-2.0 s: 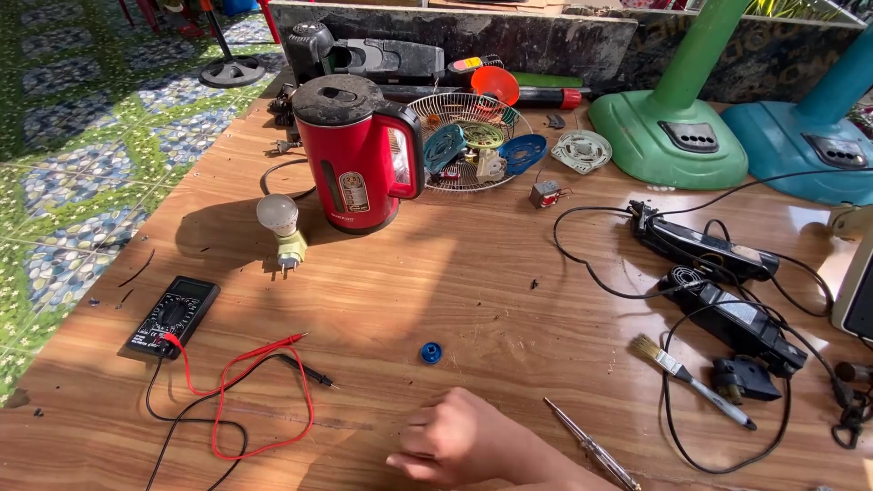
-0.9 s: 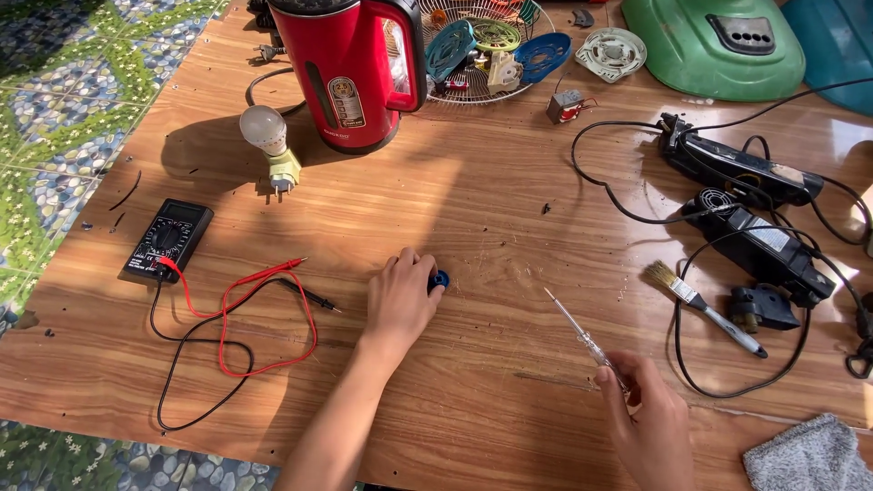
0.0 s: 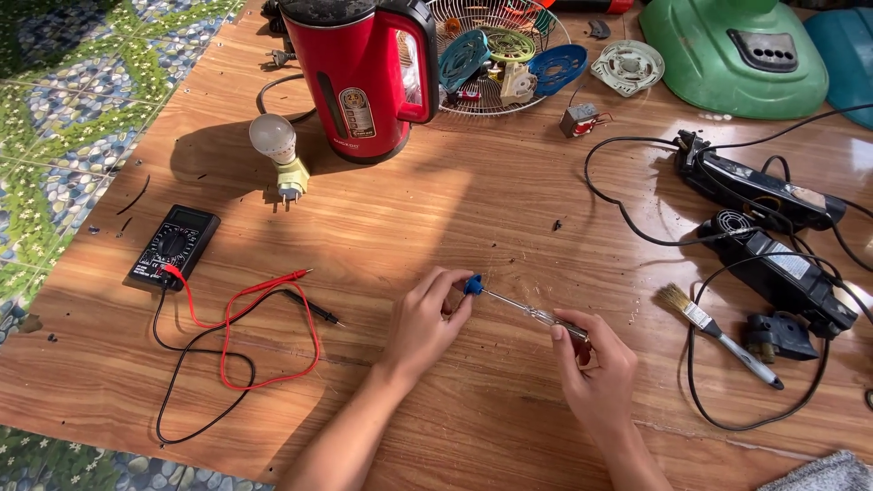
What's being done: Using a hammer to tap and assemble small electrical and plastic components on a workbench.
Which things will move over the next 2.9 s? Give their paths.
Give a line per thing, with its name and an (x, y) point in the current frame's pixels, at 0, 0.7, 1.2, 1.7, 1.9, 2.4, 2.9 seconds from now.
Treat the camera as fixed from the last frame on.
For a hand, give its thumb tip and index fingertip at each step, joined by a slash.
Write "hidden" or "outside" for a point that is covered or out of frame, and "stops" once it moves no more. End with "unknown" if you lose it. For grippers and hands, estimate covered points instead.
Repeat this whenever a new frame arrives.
small blue plastic knob: (472, 285) (483, 289) (510, 274) (507, 271) (507, 270) (509, 270) (503, 278)
clear-handled tester screwdriver: (540, 315) (527, 338) (549, 327) (541, 320) (542, 321) (546, 323) (544, 330)
left hand: (471, 298)/(472, 275) (476, 304)/(478, 286) (457, 288)/(469, 269) (485, 307)/(497, 277) (479, 304)/(479, 289) (470, 304)/(445, 334) (478, 316)/(458, 334)
right hand: (555, 329)/(555, 319) (536, 356)/(528, 355) (564, 348)/(543, 342) (556, 334)/(541, 331) unknown

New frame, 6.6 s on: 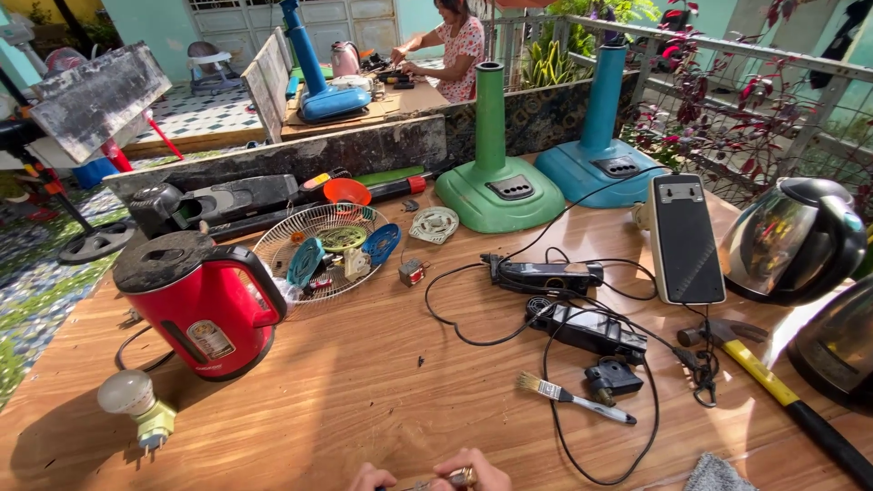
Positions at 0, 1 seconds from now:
left hand: (394, 483)/(397, 482) outside/(414, 487)

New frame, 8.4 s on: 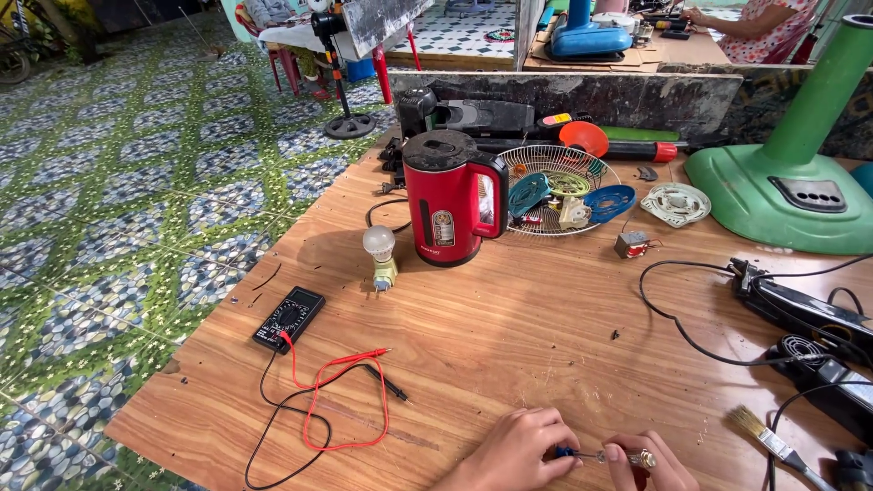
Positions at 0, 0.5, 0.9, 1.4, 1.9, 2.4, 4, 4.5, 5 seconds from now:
clear-handled tester screwdriver: (622, 458) (613, 443) (607, 439) (604, 438) (613, 436) (618, 446) hidden hidden (618, 440)
left hand: (576, 461)/(571, 448) (580, 465)/(573, 449) (580, 469)/(572, 450) (583, 473)/(576, 453) (583, 473)/(581, 455) (576, 464)/(579, 440) (577, 461)/(589, 448) stops
right hand: (613, 440)/(603, 452) (608, 441)/(621, 433) (608, 442)/(612, 427) (605, 445)/(610, 416) (604, 442)/(634, 407) (604, 443)/(612, 439) unknown

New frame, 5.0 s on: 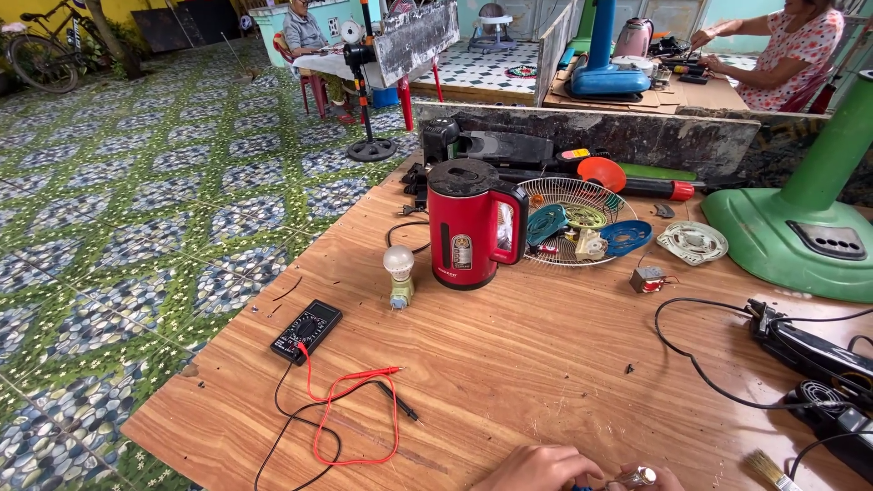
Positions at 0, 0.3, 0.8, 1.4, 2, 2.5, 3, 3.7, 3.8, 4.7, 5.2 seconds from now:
small blue plastic knob: (581, 487) (577, 477) (578, 479) (582, 489) outside outside outside outside (583, 490) (542, 388) (551, 359)
clear-handled tester screwdriver: (632, 479) (630, 482) (633, 481) (630, 479) (636, 480) (631, 480) (626, 479) (631, 482) (630, 478) outside (637, 458)
left hand: outside/(601, 476) outside/(592, 462) (589, 488)/(592, 462) outside/(603, 483) outside/(600, 482) outside/(600, 483) outside/(599, 483) outside/(602, 482) outside/(604, 468) (544, 389)/(549, 368) (606, 293)/(608, 285)
right hand: (606, 481)/(623, 468) (611, 477)/(630, 473) (613, 478)/(631, 474) (613, 481)/(629, 464) (624, 482)/(635, 469) (618, 483)/(627, 468) (616, 484)/(623, 470) (616, 486)/(622, 476) (619, 486)/(623, 469) outside outside/(636, 484)

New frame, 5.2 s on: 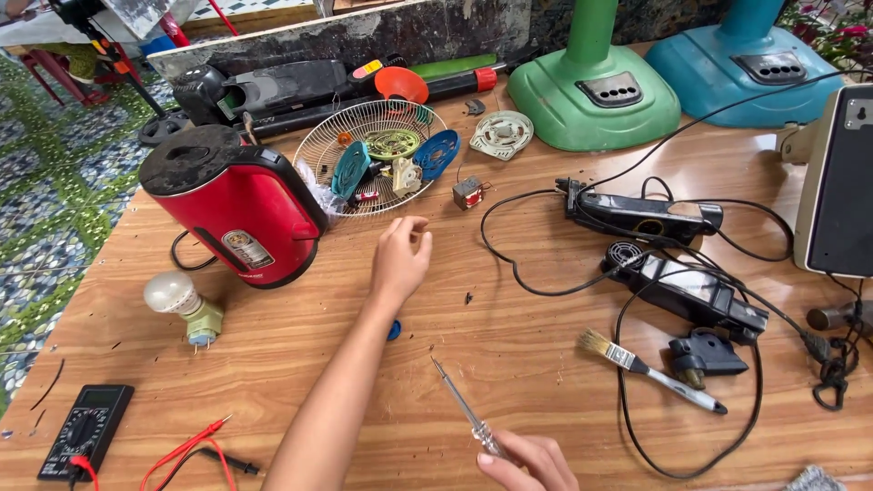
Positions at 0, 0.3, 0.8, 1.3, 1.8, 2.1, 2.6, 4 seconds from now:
clear-handled tester screwdriver: (476, 423) (488, 405) (507, 377) (525, 391) (538, 393) (520, 401) (489, 418) (488, 438)
small red and gray transformer: (468, 194) (470, 193) (434, 249) (461, 391) (459, 409) (455, 414) (449, 407) (456, 404)
left hand: (427, 236)/(428, 225) (474, 208)/(458, 182) (436, 263)/(433, 247) (459, 403)/(455, 376) (459, 425)/(446, 386) (449, 425)/(443, 394) (442, 420)/(434, 395) (459, 433)/(444, 384)

